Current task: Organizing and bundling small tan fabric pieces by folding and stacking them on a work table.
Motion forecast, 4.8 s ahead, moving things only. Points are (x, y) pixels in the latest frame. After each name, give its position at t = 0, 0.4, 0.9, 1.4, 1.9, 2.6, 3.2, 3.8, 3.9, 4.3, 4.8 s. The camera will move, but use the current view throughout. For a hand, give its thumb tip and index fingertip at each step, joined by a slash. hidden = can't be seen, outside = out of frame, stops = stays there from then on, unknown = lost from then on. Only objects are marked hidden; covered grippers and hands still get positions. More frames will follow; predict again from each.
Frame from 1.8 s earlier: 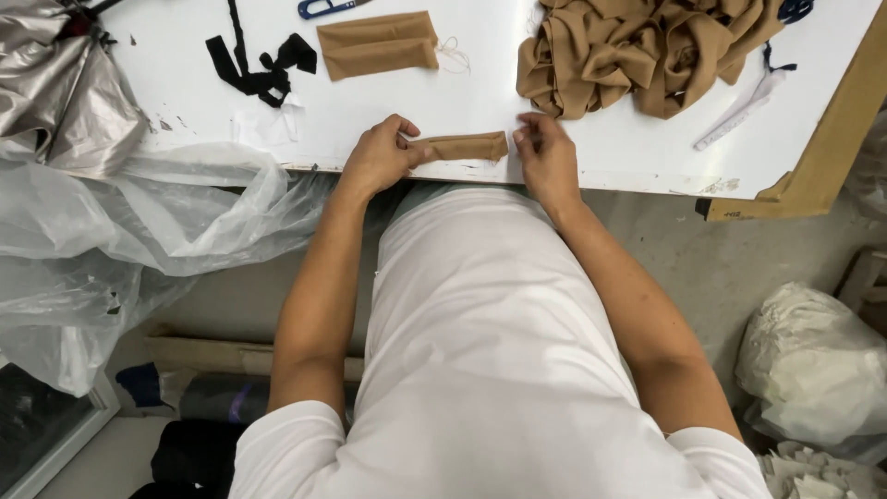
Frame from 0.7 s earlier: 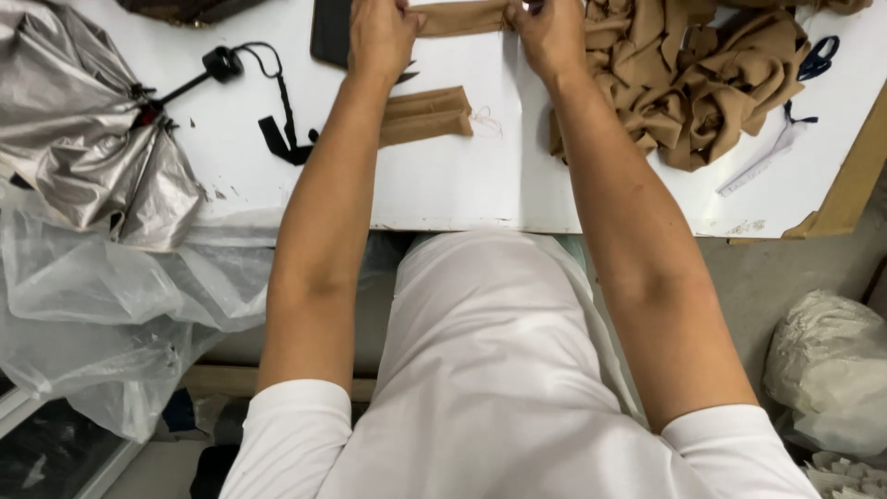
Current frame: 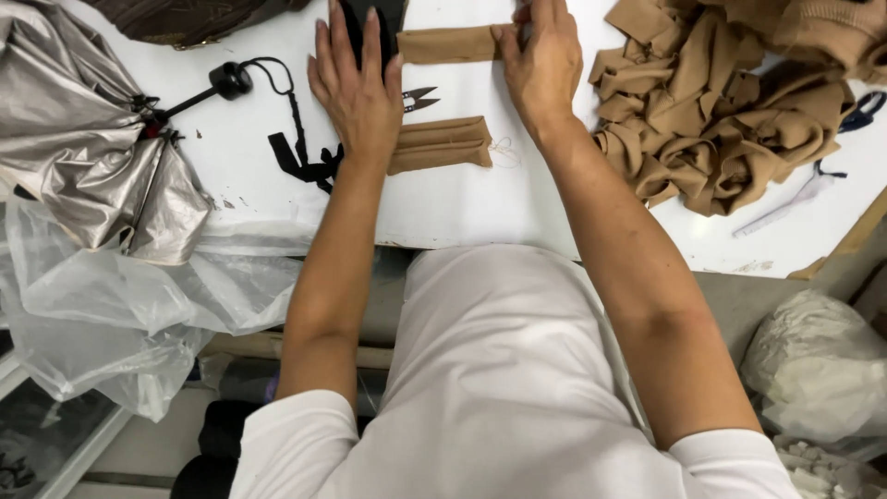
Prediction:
black smartphone: (371, 28) (361, 30) (313, 81) (302, 101) stops
blue thread snips: (412, 100) (412, 100) (412, 100) (371, 124) (366, 126) (365, 134) stops
tan fabric band: hidden hidden hidden hidden hidden hidden (773, 277) (754, 260) (760, 265) (782, 274) (752, 292)
left hand: (400, 57)/(376, 17) (379, 72)/(351, 33) (336, 128)/(307, 100) (441, 55)/(439, 16) (362, 114)/(363, 108) (692, 285)/(722, 269) (766, 284)/(788, 278) (732, 264)/(736, 259) (711, 254)/(718, 261) (781, 286)/(785, 282) (738, 289)/(755, 300)
right hand: (505, 28)/(521, 15) (497, 30)/outside (476, 160)/(478, 130) (520, 214)/(530, 185) (664, 250)/(680, 244) (779, 246)/(784, 239) (781, 266)/(811, 245) (783, 254)/(775, 239) (818, 266)/(806, 256) (747, 274)/(795, 241) (759, 270)/(778, 271)

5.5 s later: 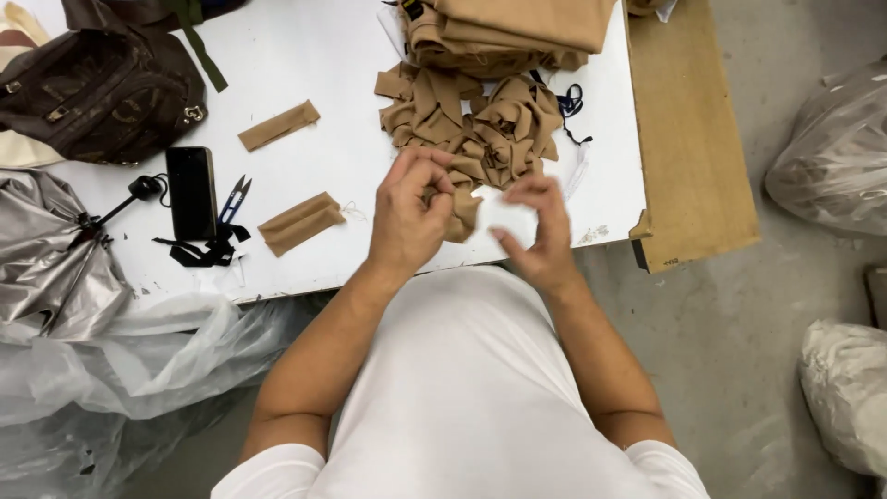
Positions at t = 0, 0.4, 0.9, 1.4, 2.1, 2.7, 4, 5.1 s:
tan fabric band: (460, 215) (448, 214) (473, 250) (432, 240) (405, 250) (400, 236) (285, 139) (270, 148)
left hand: (439, 196)/(444, 196) (446, 198)/(454, 195) (450, 217)/(456, 202) (415, 221)/(406, 227) (354, 234)/(353, 223) (346, 203)/(345, 195) (252, 157)/(242, 141) (194, 146)/(207, 138)
right hand: (485, 232)/(496, 198) (446, 236)/(443, 219) (512, 215)/(479, 212) (452, 240)/(438, 226) (462, 251)/(457, 259) (444, 255)/(440, 247) (316, 133)/(305, 114) (330, 141)/(328, 139)

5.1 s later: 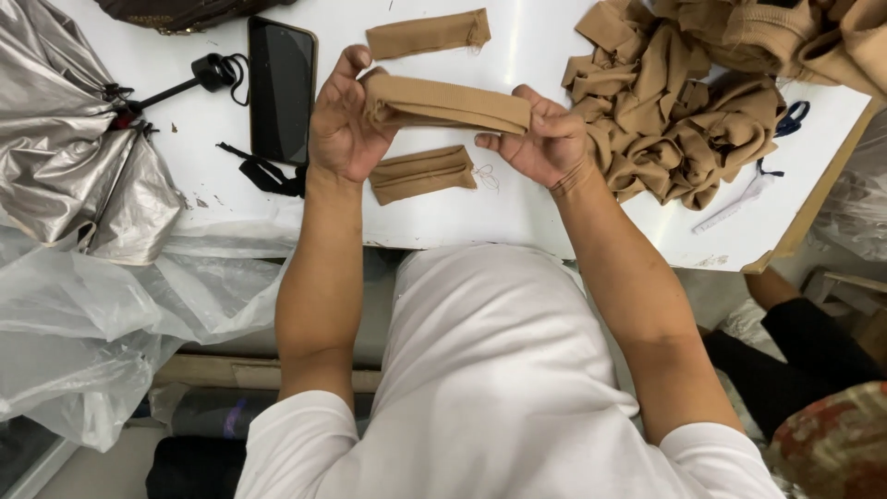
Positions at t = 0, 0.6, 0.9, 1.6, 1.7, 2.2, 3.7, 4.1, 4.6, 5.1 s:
tan fabric band: (446, 104) (465, 105) (443, 112) (428, 51) stops
tan fabric band: hidden hidden hidden hidden hidden hidden (730, 314) (725, 345) (740, 344) (668, 317)
left hand: (359, 87)/(363, 65) (387, 101)/(385, 97) (378, 96)/(358, 86) (388, 59)/(371, 39) (371, 55)/(351, 37) (391, 161)/(397, 160) (655, 247)/(659, 254) (680, 278)/(669, 288) (669, 259)/(657, 271) (608, 255)/(593, 262)
right hand: (531, 122)/(527, 114) (533, 107)/(542, 108) (512, 111)/(516, 110) (474, 43)/(497, 7) (496, 49)/(518, 17) (631, 232)/(645, 228) (693, 280)/(668, 233) (675, 293)/(662, 272) (708, 295)/(694, 287) (662, 278)/(649, 264)

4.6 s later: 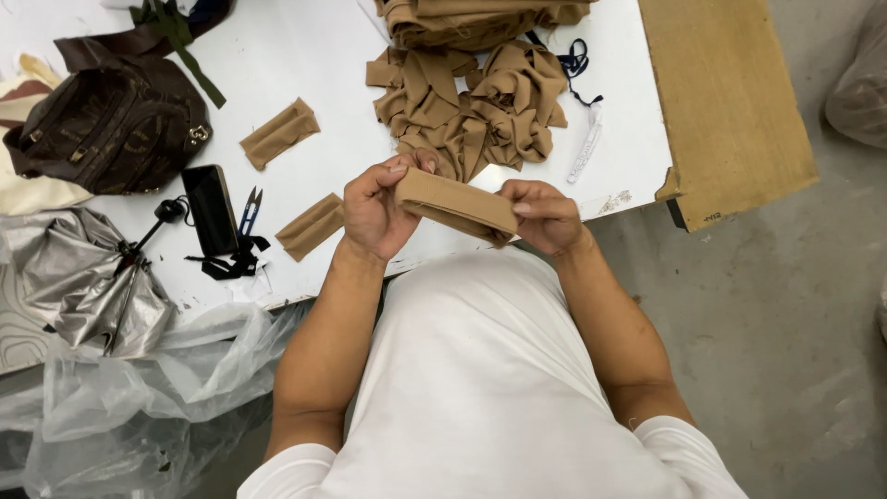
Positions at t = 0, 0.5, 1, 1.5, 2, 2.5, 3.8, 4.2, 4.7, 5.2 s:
tan fabric band: (456, 205) (464, 227) (431, 245) (431, 245) (326, 260) (323, 243) (297, 243) stops
tan fabric band: hidden hidden hidden hidden hidden hidden (449, 169) (444, 205) (435, 210) (462, 218)
left hand: (404, 175)/(403, 189) (417, 210)/(412, 221) (402, 256)/(398, 248) (406, 253)/(397, 244) (295, 277)/(286, 272) (301, 262)/(289, 256) (385, 201)/(386, 188) (410, 201)/(413, 187) (400, 219)/(397, 177) (409, 213)/(408, 187)
right hand: (523, 207)/(509, 206) (510, 219)/(495, 213) (457, 237)/(454, 227) (464, 235)/(473, 223) (352, 237)/(352, 223) (347, 223)/(347, 200) (489, 158)/(475, 158) (493, 183)/(478, 178) (502, 188)/(466, 180) (524, 191)/(502, 179)

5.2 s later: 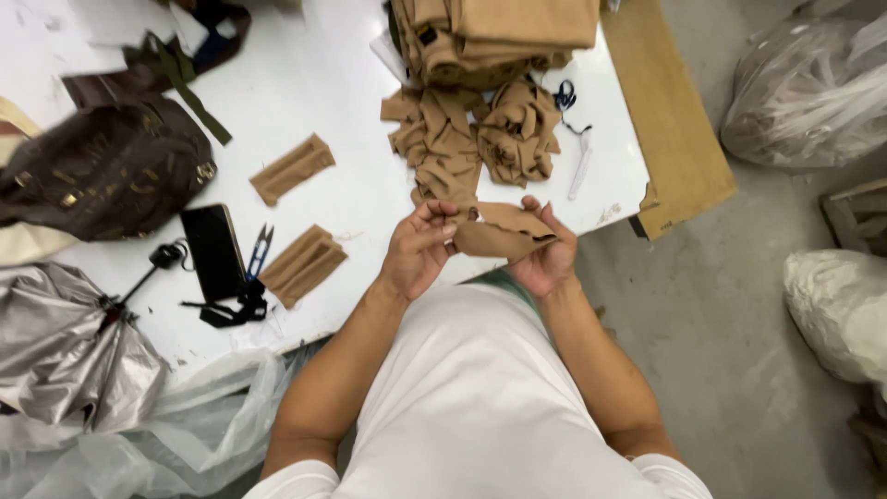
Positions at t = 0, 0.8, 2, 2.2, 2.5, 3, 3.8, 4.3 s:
tan fabric band: (499, 230) (495, 234) (531, 247) (529, 261) (518, 264) (518, 258) (325, 287) (318, 281)
left hand: (458, 228)/(452, 205) (478, 239)/(479, 223) (494, 254)/(498, 260) (501, 298)/(489, 289) (485, 247)/(490, 261) (458, 253)/(458, 268) (299, 307)/(287, 307) (292, 310)/(274, 309)
right hand: (547, 203)/(528, 194) (510, 225)/(511, 209) (571, 227)/(566, 211) (566, 237)/(546, 215) (549, 268)/(530, 270) (579, 243)/(578, 262) (351, 266)/(355, 252) (369, 250)/(365, 239)

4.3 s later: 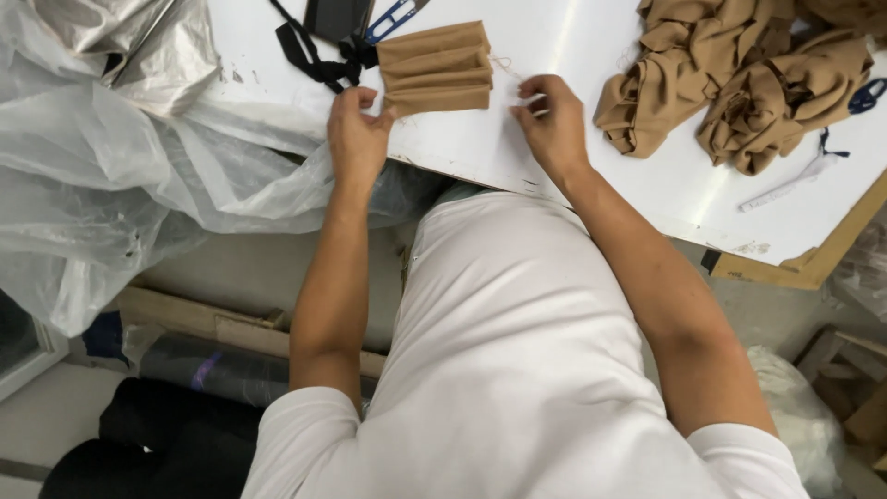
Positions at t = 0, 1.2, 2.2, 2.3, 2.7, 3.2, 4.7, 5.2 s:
tan fabric band: (438, 98) (456, 109) stops
tan fabric band: hidden (656, 177) (588, 76) (591, 75) (571, 83) (691, 127) (801, 202) (734, 201)
crumpled bunch of tan fabric: hidden (678, 186) (656, 184) (657, 188) (674, 189) (707, 198) stops
left hand: (391, 110)/(374, 95) (637, 109)/(644, 90) (596, 126)/(607, 107) (586, 105)/(602, 94) (534, 71)/(547, 56) (662, 135)/(690, 133) (764, 180)/(793, 151) (723, 185)/(748, 133)
right hand: (520, 108)/(527, 93) (722, 183)/(710, 181) (678, 196)/(678, 193) (678, 197)/(679, 195) (702, 196)/(725, 188) (732, 199)/(742, 166) (827, 218)/(805, 234) (763, 203)/(758, 219)

